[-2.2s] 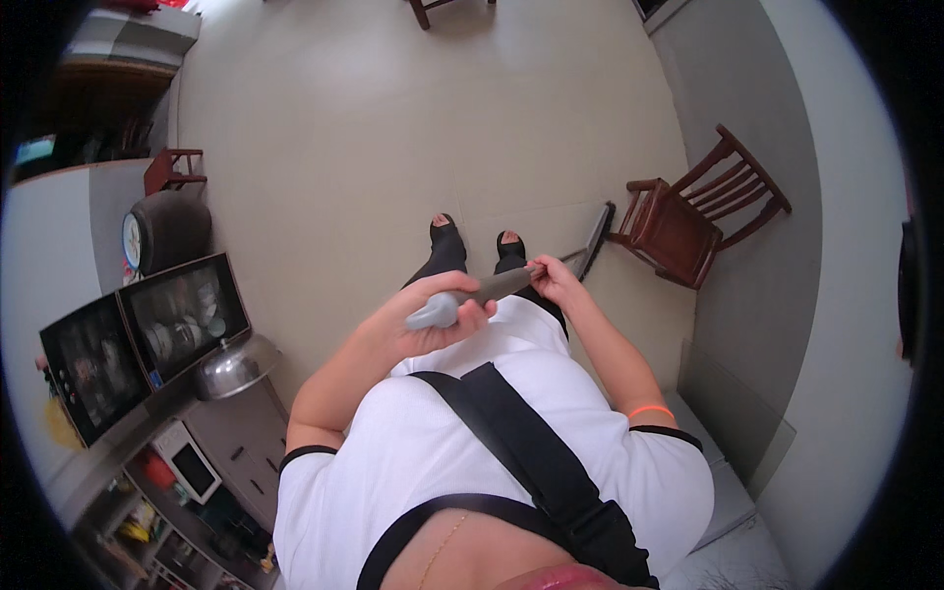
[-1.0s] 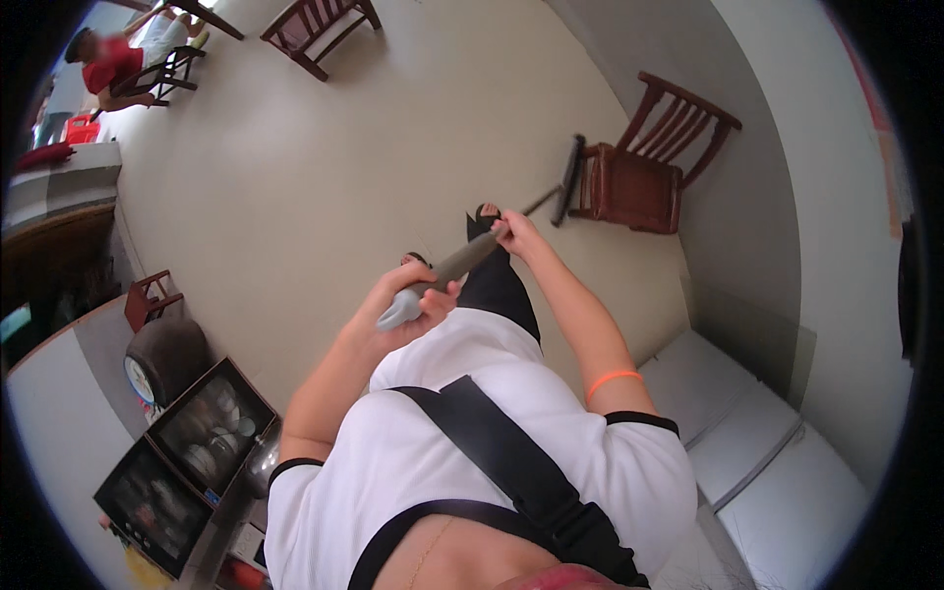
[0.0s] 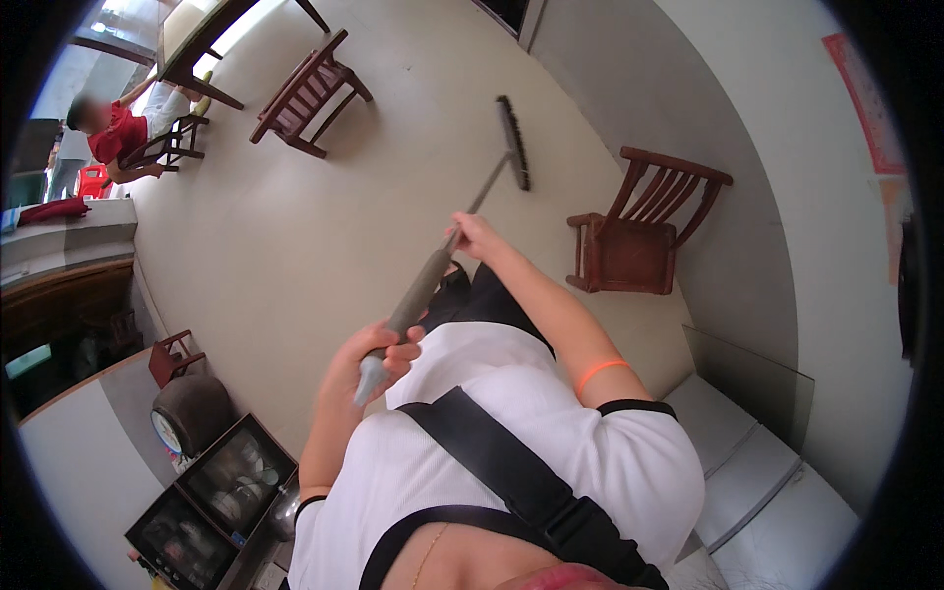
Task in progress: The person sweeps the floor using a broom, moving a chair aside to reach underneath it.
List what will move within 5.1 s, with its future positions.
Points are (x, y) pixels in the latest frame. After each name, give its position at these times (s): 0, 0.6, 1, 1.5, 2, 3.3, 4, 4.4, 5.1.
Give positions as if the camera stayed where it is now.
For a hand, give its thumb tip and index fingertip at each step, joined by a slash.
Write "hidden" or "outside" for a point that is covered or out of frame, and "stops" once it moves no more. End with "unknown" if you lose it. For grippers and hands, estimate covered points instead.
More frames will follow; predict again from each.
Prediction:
gray broom with black bristles: (463, 226) (552, 175) (512, 131) (483, 147) (427, 155) (415, 210) (521, 222) (538, 199) (565, 185)
left hand: (395, 336)/(423, 315) (502, 191)/(516, 194) (470, 188)/(487, 184) (446, 177)/(463, 177) (419, 257)/(426, 238) (416, 342)/(426, 328) (464, 291)/(492, 283) (478, 268)/(511, 264) (509, 253)/(535, 247)
right hand: (453, 217)/(453, 222) (538, 192)/(536, 195) (496, 164)/(494, 166) (472, 171)/(478, 177) (413, 201)/(424, 204) (408, 245)/(411, 249) (605, 235)/(606, 236) (646, 183)/(648, 174) (661, 175)/(658, 165)

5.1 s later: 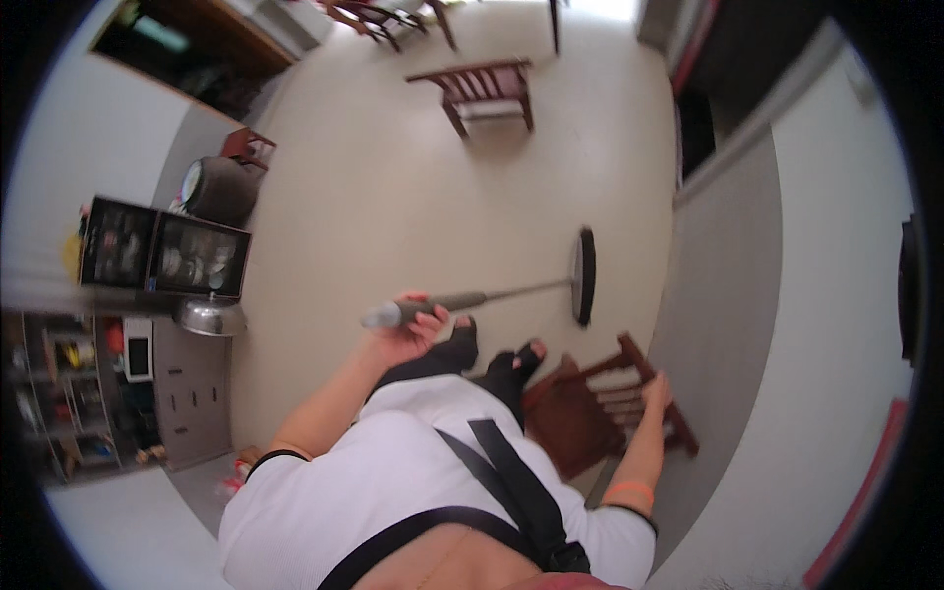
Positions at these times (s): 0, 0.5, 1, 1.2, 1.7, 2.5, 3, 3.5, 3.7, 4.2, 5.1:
gray broom with black bristles: (504, 294) (511, 304) (490, 309) (484, 317) (497, 339) (482, 416) (538, 473) (565, 503) (568, 492) (538, 402) (549, 494)
red-brown wooden slat-back chair: (596, 409) (563, 443) (507, 465) (489, 461) (464, 487) (499, 498) (506, 512) stops
left hand: (418, 291)/(439, 306) (417, 294)/(434, 309) (432, 282)/(433, 298) (429, 292)/(429, 307) (438, 315)/(451, 329) (383, 444)/(402, 425) (453, 485)/(469, 473) (579, 486)/(564, 483) (578, 475)/(564, 481) (458, 436)/(468, 436) (561, 473)/(546, 480)
right hand: (650, 386)/(658, 376) (564, 461)/(584, 446) (477, 505)/(489, 497) (456, 505)/(472, 499) (463, 527)/(477, 528) (532, 504)/(544, 504) (542, 443)/(532, 441) (565, 478)/(565, 476) (564, 459)/(564, 458) (520, 360)/(519, 359) (552, 470)/(551, 469)

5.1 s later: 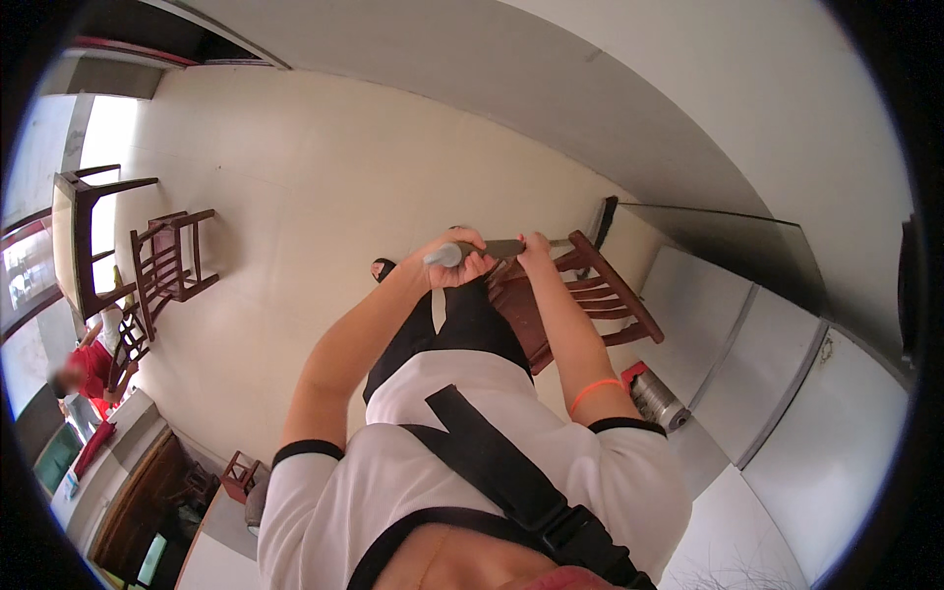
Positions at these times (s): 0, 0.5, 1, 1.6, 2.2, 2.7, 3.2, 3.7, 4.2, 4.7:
gray broom with black bristles: (540, 245) (382, 270) (357, 295) (491, 243) (299, 280) (324, 211) (215, 278) (182, 240) (209, 306) (197, 356)
left hand: (473, 243)/(488, 260) (329, 386)/(355, 368) (302, 438)/(328, 413) (418, 266)/(429, 277) (277, 398)/(292, 378) (252, 299)/(261, 303) (191, 363)/(200, 347) (155, 333)/(166, 309) (181, 380)/(189, 360) (184, 420)/(187, 403)
right hand: (526, 230)/(526, 231) (369, 279)/(394, 261) (355, 301)/(364, 286) (487, 240)/(485, 237) (319, 279)/(336, 254) (352, 204)/(347, 203) (247, 284)/(247, 282) (218, 243)/(219, 245) (246, 312)/(245, 312) (201, 332)/(204, 320)

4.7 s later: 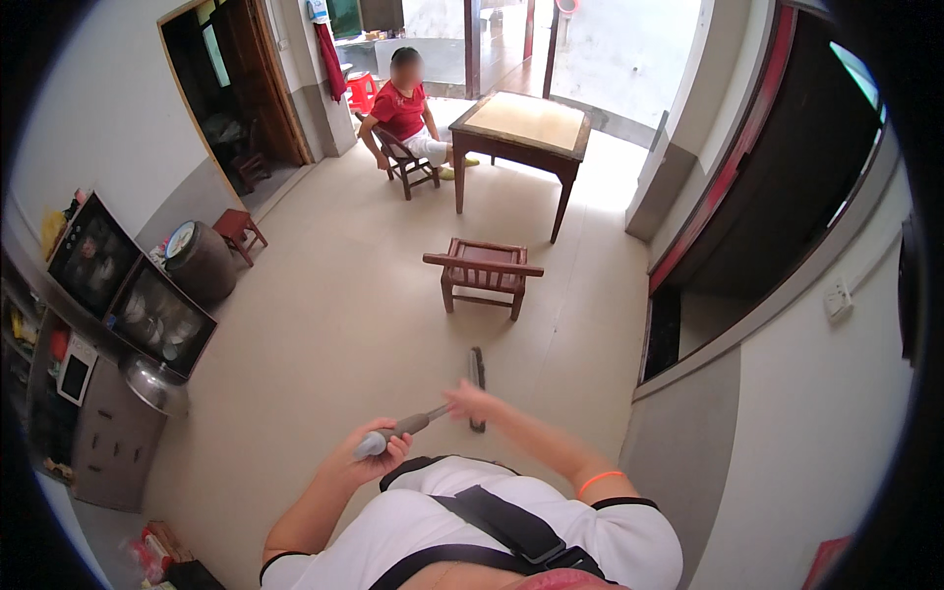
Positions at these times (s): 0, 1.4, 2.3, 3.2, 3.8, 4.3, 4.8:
gray broom with black bristles: (440, 412) (382, 402) (372, 403) (364, 406) (396, 430) (435, 493) (434, 506)
left hand: (394, 421)/(414, 433) (360, 416)/(374, 425) (364, 421)/(376, 430) (348, 422)/(360, 428) (341, 441)/(359, 450) (381, 505)/(394, 513) (377, 522)/(384, 527)
right hand: (448, 387)/(455, 384) (408, 200)/(430, 159) (626, 173)/(657, 164) (558, 67)/(583, 34) (571, 542)/(581, 534) outside outside

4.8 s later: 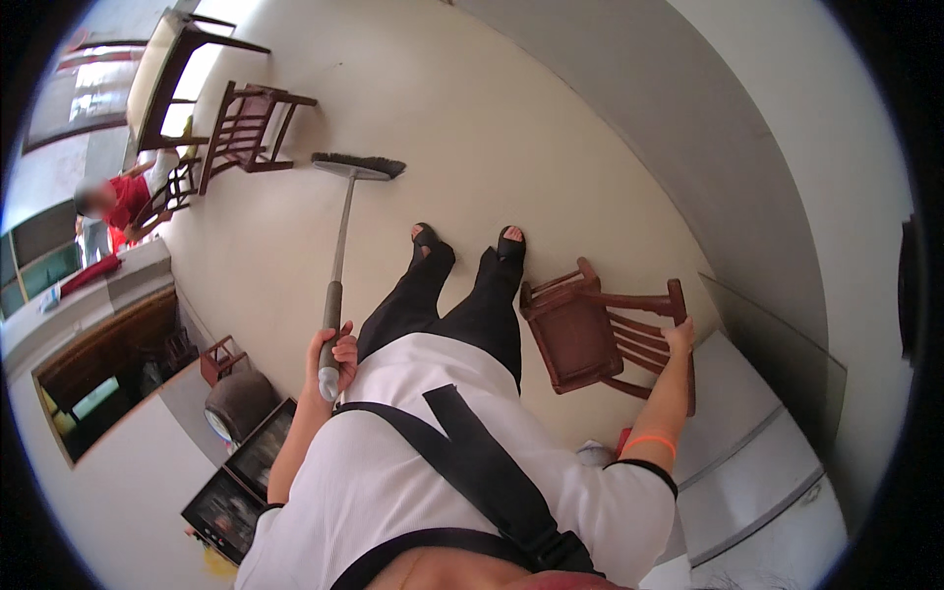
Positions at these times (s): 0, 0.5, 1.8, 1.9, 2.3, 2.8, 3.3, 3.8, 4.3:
gray broom with black bristles: (339, 260) (334, 265) (345, 232) (336, 232) (332, 238) (319, 263) (259, 374) (252, 336) (213, 284)
red-brown wooden slat-back chair: (599, 333) (572, 343) (659, 188) (654, 171) (656, 174) (226, 197) stops
left hand: (332, 331)/(347, 325) (344, 330)/(357, 323) (340, 301)/(355, 287) (335, 301)/(350, 287) (351, 302)/(363, 289) (335, 294)/(347, 279) (267, 428)/(282, 413) (259, 388)/(266, 371) (206, 321)/(216, 302)
right hand: (665, 330)/(688, 316) (618, 359)/(626, 349) (737, 213)/(745, 206) (741, 203)/(750, 196) (768, 225)/(769, 227) (572, 161)/(572, 163) (490, 169)/(499, 172) (301, 154)/(313, 157) (236, 156)/(249, 163)

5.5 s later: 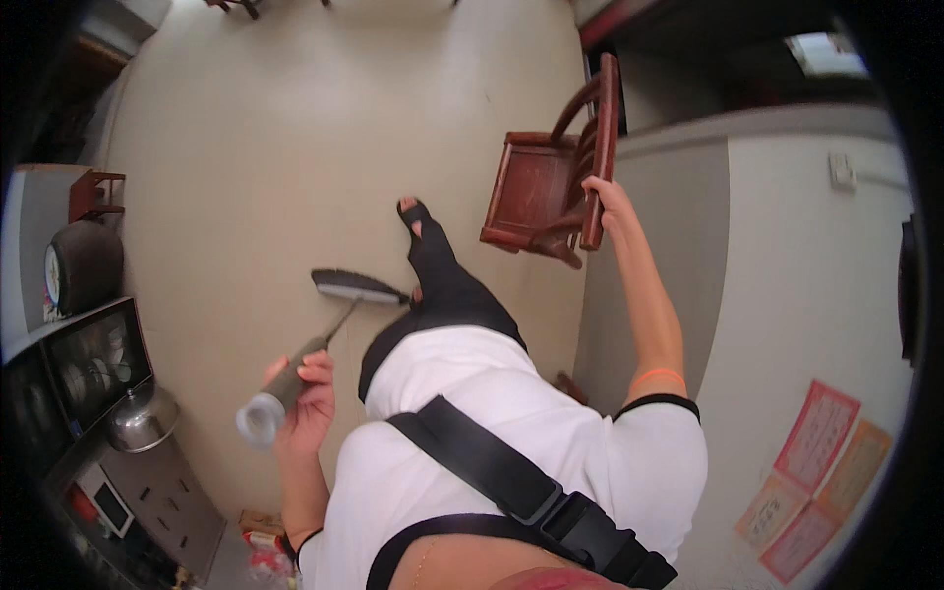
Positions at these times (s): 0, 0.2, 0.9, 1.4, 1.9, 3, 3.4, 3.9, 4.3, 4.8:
gray broom with black bristles: (333, 332) (356, 328) (453, 379) (494, 397) (496, 432) (605, 306) (608, 286) (580, 199) (576, 124) (582, 177)
red-brown wooden slat-back chair: (558, 184) (577, 243) (597, 363) (607, 359) (666, 372) stops
left hand: (279, 356)/(312, 352) (297, 362)/(338, 357) (388, 391)/(429, 391) (449, 429)/(468, 421) (494, 446)/(499, 437) (624, 380)/(622, 384) (621, 322)/(619, 328) (622, 197)/(619, 207) (661, 130)/(651, 136) (580, 134)/(589, 147)
right hand: (586, 181)/(591, 179) (599, 256)/(601, 252) (626, 428)/(632, 416) (641, 402)/(645, 400) (586, 367)/(581, 362) (597, 270)/(592, 277) (588, 270)/(588, 271) (533, 198)/(538, 202) (516, 131)/(522, 135) (543, 188)/(552, 193)

